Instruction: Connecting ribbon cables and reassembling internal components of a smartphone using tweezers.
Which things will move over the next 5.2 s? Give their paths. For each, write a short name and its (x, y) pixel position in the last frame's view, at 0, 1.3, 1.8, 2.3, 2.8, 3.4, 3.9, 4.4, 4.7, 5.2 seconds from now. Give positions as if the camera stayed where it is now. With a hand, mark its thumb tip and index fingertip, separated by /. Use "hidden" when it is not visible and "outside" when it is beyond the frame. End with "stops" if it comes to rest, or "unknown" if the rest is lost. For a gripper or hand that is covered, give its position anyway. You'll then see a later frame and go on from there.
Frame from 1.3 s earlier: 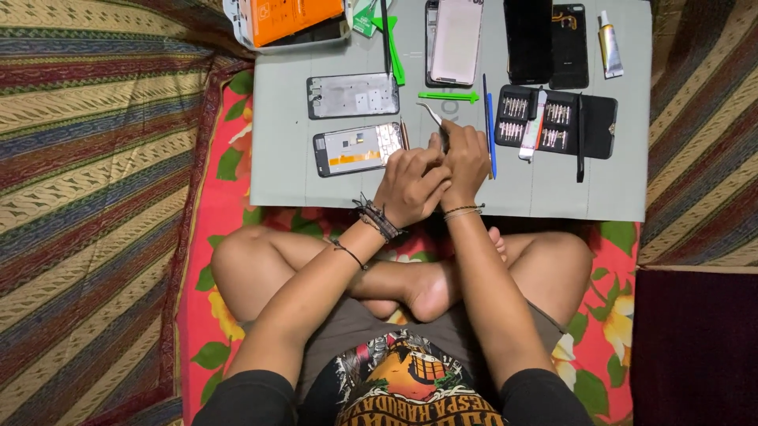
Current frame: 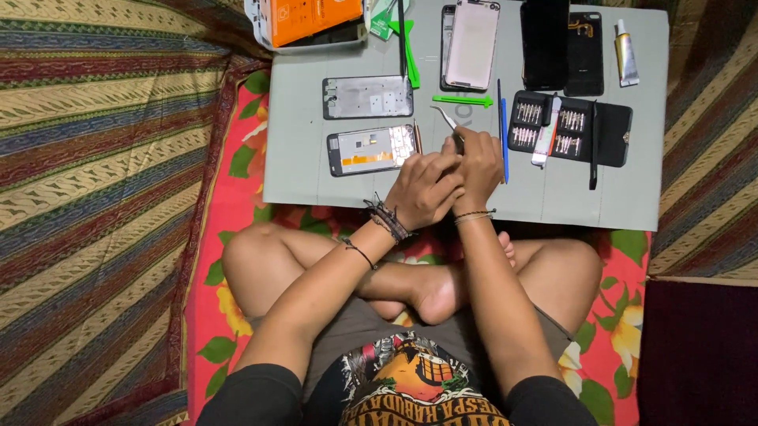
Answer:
thin dark-handled brush: (500, 123) (500, 123) (500, 123) (505, 126) (508, 146) (483, 77) (438, 157) (428, 168) (430, 174) (430, 165)
left hand: (468, 190)/(464, 173) (387, 161)/(373, 154) (382, 155)/(365, 158) (391, 165)/(375, 148) (395, 175)/(382, 137) (388, 162)/(367, 137) (395, 174)/(371, 141) (401, 175)/(375, 143) (400, 179)/(374, 147) (399, 178)/(374, 140)
right hand: (449, 135)/(457, 132) (487, 160)/(489, 151) (489, 154)/(498, 151) (510, 149)/(515, 143) (489, 153)/(487, 146) (452, 99)/(455, 108) (421, 136)/(416, 132) (416, 150)/(411, 145) (416, 162)/(412, 157) (416, 148)/(407, 141)

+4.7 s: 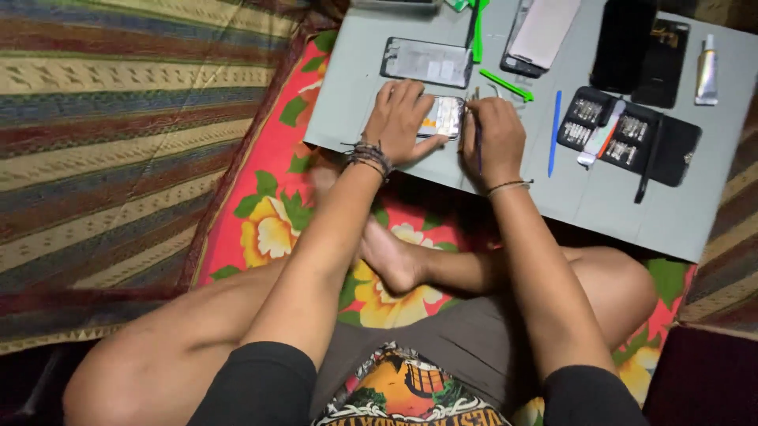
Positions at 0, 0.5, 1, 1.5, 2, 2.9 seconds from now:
thin dark-handled brush: (477, 136) (480, 125) (467, 126) (492, 112) (496, 92) (489, 90)
left hand: (447, 133)/(429, 94) (446, 130)/(430, 87) (440, 123)/(429, 77) stops
right hand: (470, 112)/(468, 104) (473, 100)/(465, 90) (459, 97)/(454, 87) (494, 80)/(492, 61) (477, 64)/(474, 56) (473, 58)/(471, 49)

